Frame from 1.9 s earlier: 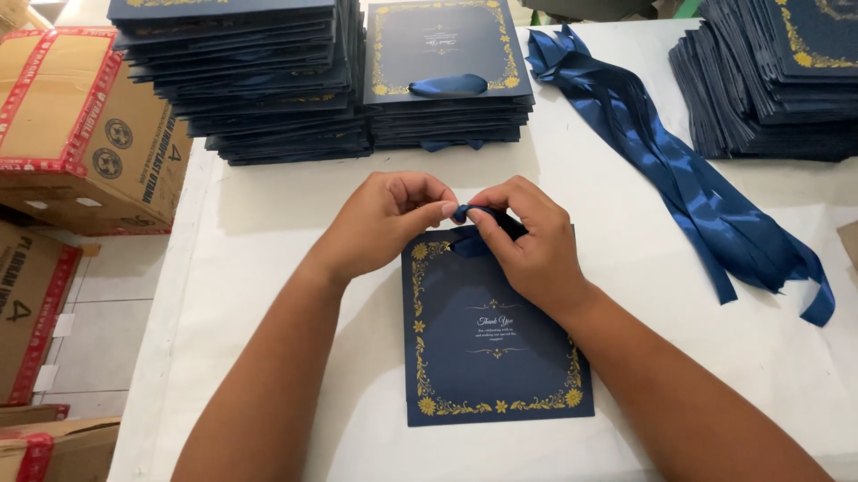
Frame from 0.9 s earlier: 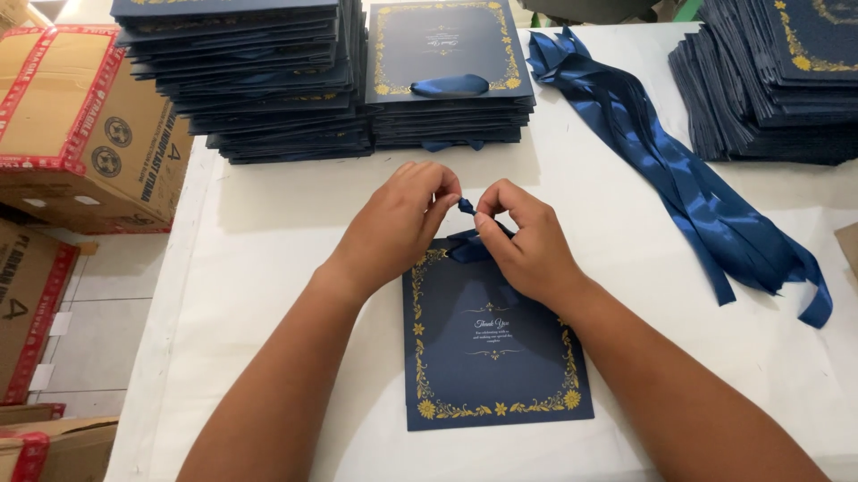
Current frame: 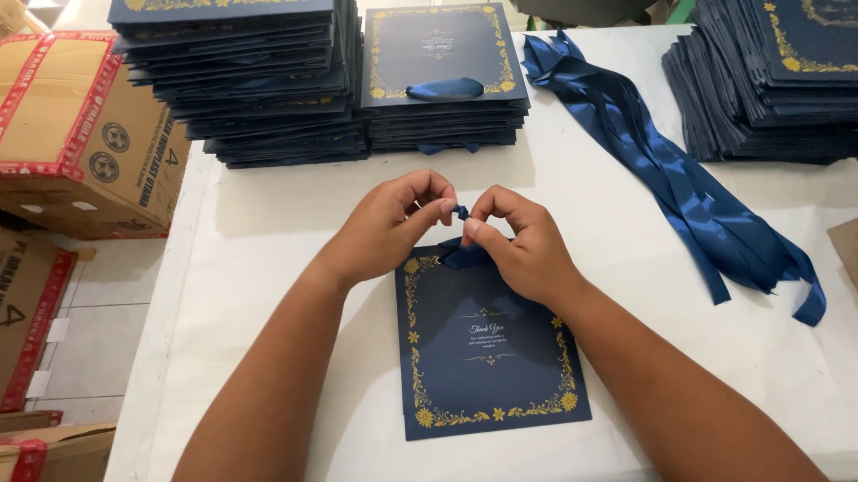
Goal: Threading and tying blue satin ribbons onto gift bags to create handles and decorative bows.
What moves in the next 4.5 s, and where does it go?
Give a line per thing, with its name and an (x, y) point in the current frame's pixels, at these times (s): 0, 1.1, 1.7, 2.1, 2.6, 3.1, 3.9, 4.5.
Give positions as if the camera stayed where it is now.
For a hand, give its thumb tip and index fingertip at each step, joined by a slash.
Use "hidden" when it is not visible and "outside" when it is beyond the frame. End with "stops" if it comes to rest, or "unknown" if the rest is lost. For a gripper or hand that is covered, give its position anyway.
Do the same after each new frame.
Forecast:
navy gift bag with gold floral border: (489, 337) (487, 337) (485, 340) (530, 352) outside outside (567, 386) (524, 347)
blue satin ribbon: (466, 241) (478, 231) (488, 232) (563, 192) outside (567, 461) hidden hidden
left hand: (449, 202)/(457, 210) (472, 223)/(475, 227) (485, 224)/(480, 241) (463, 245)/(464, 265) outside outside (446, 385)/(457, 384) (490, 319)/(453, 239)
right hand: (468, 218)/(473, 232) (483, 205)/(489, 200) (507, 214)/(505, 210) (604, 131)/(613, 126) outside/(622, 405) outside (613, 427)/(600, 378) (533, 386)/(538, 350)

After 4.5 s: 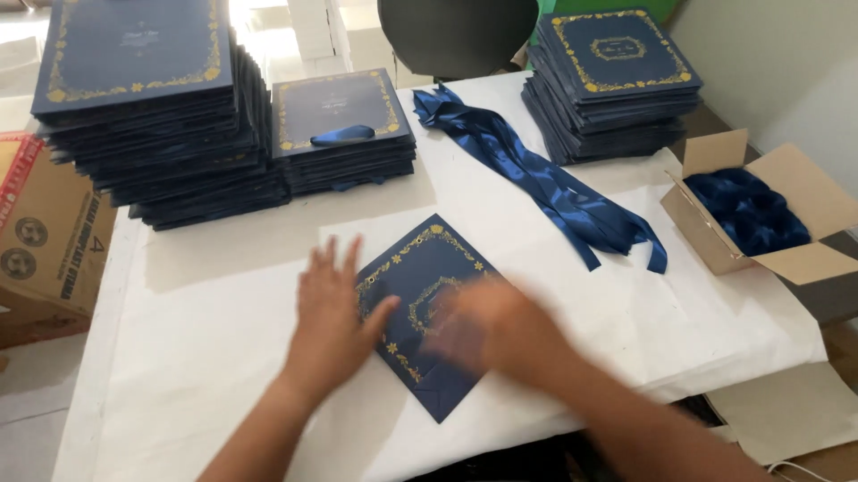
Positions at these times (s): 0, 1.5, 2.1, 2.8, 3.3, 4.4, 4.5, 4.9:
navy gift bag with gold floral border: (429, 316) (403, 316) stops
blue satin ribbon: hidden (468, 256) (496, 266) (488, 276) (481, 259) (486, 255) stops
left hand: (398, 299)/(359, 240) (395, 282)/(379, 303) (394, 275)/(387, 288) (402, 273)/(394, 281) (395, 264)/(387, 280) (384, 256)/(386, 251) (385, 258)/(389, 251) (381, 253)/(383, 243)
right hand: (437, 342)/(440, 315) (542, 225)/(560, 240) (385, 272)/(386, 237) (398, 273)/(369, 237) (381, 286)/(370, 236) (389, 264)/(390, 260) (394, 259)/(394, 263) (401, 255)/(392, 261)

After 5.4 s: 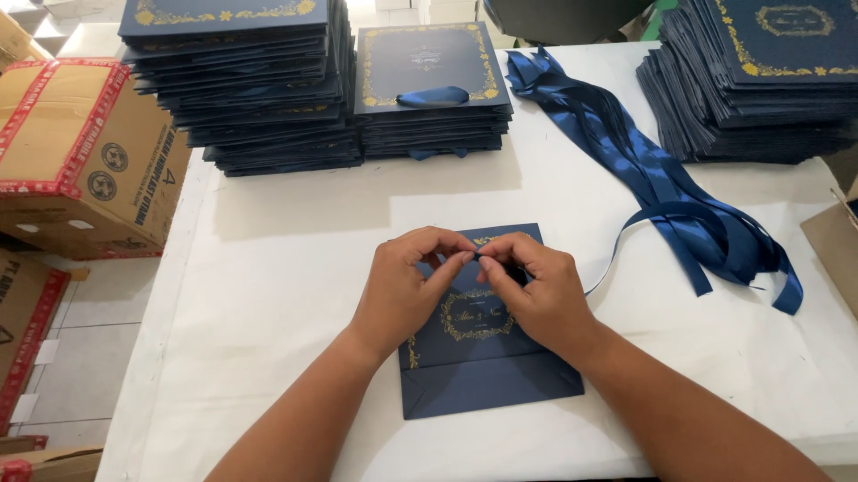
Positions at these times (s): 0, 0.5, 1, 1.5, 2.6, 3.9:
navy gift bag with gold floral border: (484, 323) (484, 323) (484, 323) (484, 323) (471, 357) (480, 377)
left hand: (471, 253)/(475, 247) (472, 264)/(479, 256) (472, 271)/(477, 264) (478, 266)/(478, 256) (454, 275)/(461, 269) (465, 297)/(469, 293)
right hand: (482, 259)/(477, 258) (492, 262)/(484, 255) (489, 255)/(480, 266) (484, 260)/(482, 264) (477, 267)/(479, 274) (474, 289)/(483, 294)

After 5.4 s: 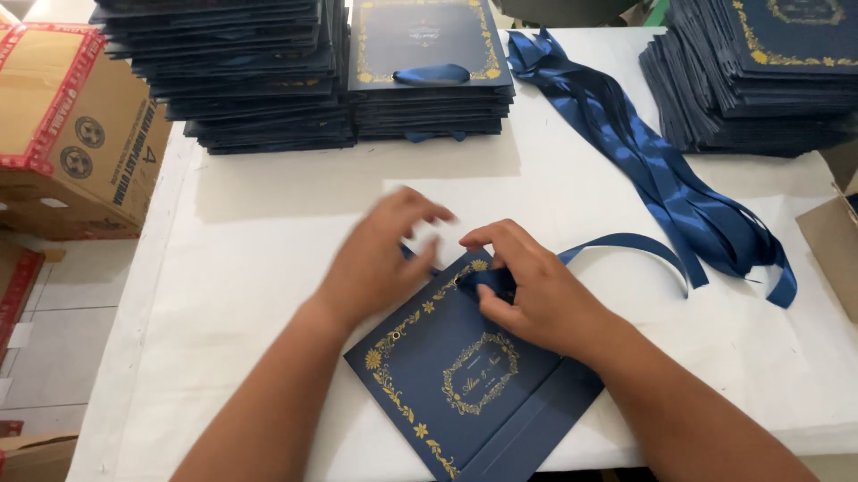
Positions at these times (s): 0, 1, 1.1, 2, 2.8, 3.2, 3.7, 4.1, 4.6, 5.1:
navy gift bag with gold floral border: (476, 368) (497, 376) (508, 373) (535, 364) stops
blue satin ribbon: (583, 246) (415, 232) (376, 211) (495, 256) (493, 259) (494, 260) (496, 243) (501, 257) (498, 258) (568, 261)
left hand: (436, 236)/(453, 212) (347, 154)/(358, 149) (286, 145)/(303, 135) (488, 248)/(482, 267) (481, 247)/(485, 241) (481, 258)/(488, 248) (472, 256)/(481, 252) (466, 254)/(476, 248) (485, 260)/(485, 244) (492, 315)/(478, 260)
right hand: (485, 284)/(467, 244) (475, 294)/(489, 262) (502, 292)/(514, 265) (499, 253)/(484, 256) (497, 247)/(491, 244) (497, 249)/(493, 251) (495, 261)/(488, 258) (491, 259)/(485, 249) (498, 244)/(493, 249) (678, 206)/(685, 202)

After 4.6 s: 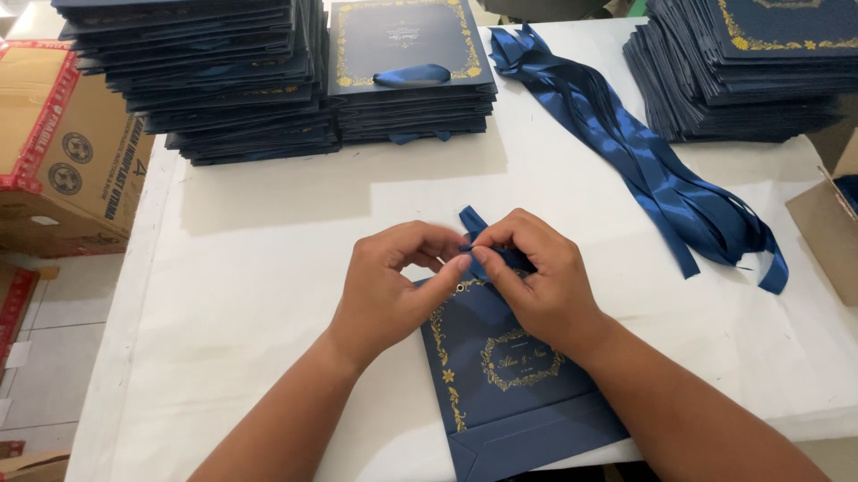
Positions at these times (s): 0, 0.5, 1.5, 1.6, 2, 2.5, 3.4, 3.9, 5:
navy gift bag with gold floral border: (520, 363) (525, 365) (527, 367) (528, 369) (531, 368) (531, 372) (531, 389) (493, 376) (479, 383)
blue satin ribbon: (479, 257) (548, 257) (619, 290) (620, 291) (624, 290) (620, 297) (506, 341) (467, 302) (458, 301)
left hand: (465, 260)/(465, 244) (479, 314)/(464, 259) (459, 294)/(478, 299) (458, 296)/(478, 300) (442, 288)/(484, 301) (461, 316)/(480, 316) (442, 295)/(405, 310) (427, 255)/(408, 247) (410, 239)/(389, 199)
right hand: (479, 243)/(474, 248) (654, 197)/(660, 193) (492, 314)/(499, 321) (493, 317)/(500, 323) (490, 315)/(499, 318) (482, 326)/(492, 329) (499, 272)/(515, 277) (478, 195)/(505, 212) (476, 203)/(512, 218)

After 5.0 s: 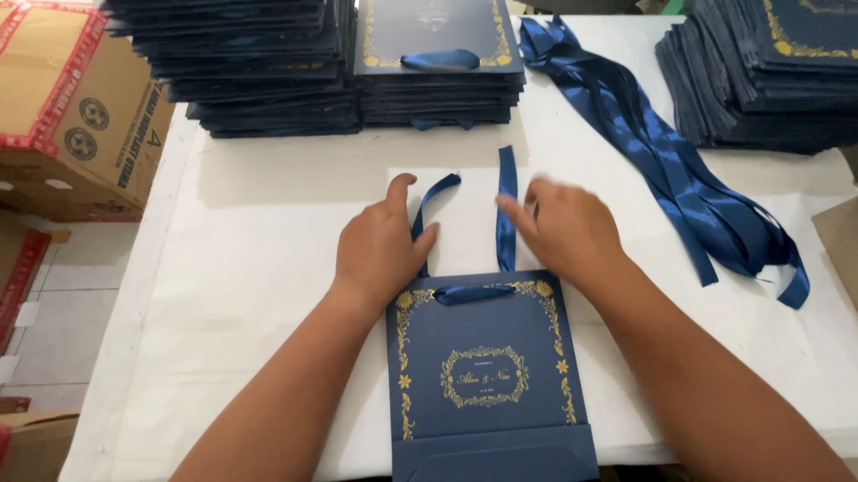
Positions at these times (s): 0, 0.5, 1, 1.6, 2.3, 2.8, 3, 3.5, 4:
navy gift bag with gold floral border: (487, 379) (487, 379) (487, 379) (487, 379) (487, 379) (487, 379) (495, 365) (502, 280) (509, 291)
blue satin ribbon: (472, 293) (475, 292) (476, 243) (485, 239) (492, 236) (492, 237) (482, 225) (482, 154) (490, 217)
left hand: (428, 227)/(410, 185) (440, 161)/(441, 161) (460, 147)/(464, 143) (470, 158)/(478, 147) (466, 165)/(478, 147) (488, 185)/(488, 172) (479, 155)/(469, 156) (470, 152)/(455, 162) (479, 237)/(470, 233)
right hand: (499, 195)/(533, 213) (489, 168)/(489, 155) (474, 165)/(471, 176) (481, 167)/(476, 180) (473, 171)/(471, 179) (474, 181)/(479, 181) (469, 195)/(491, 166) (488, 161)/(494, 160) (481, 210)/(495, 233)

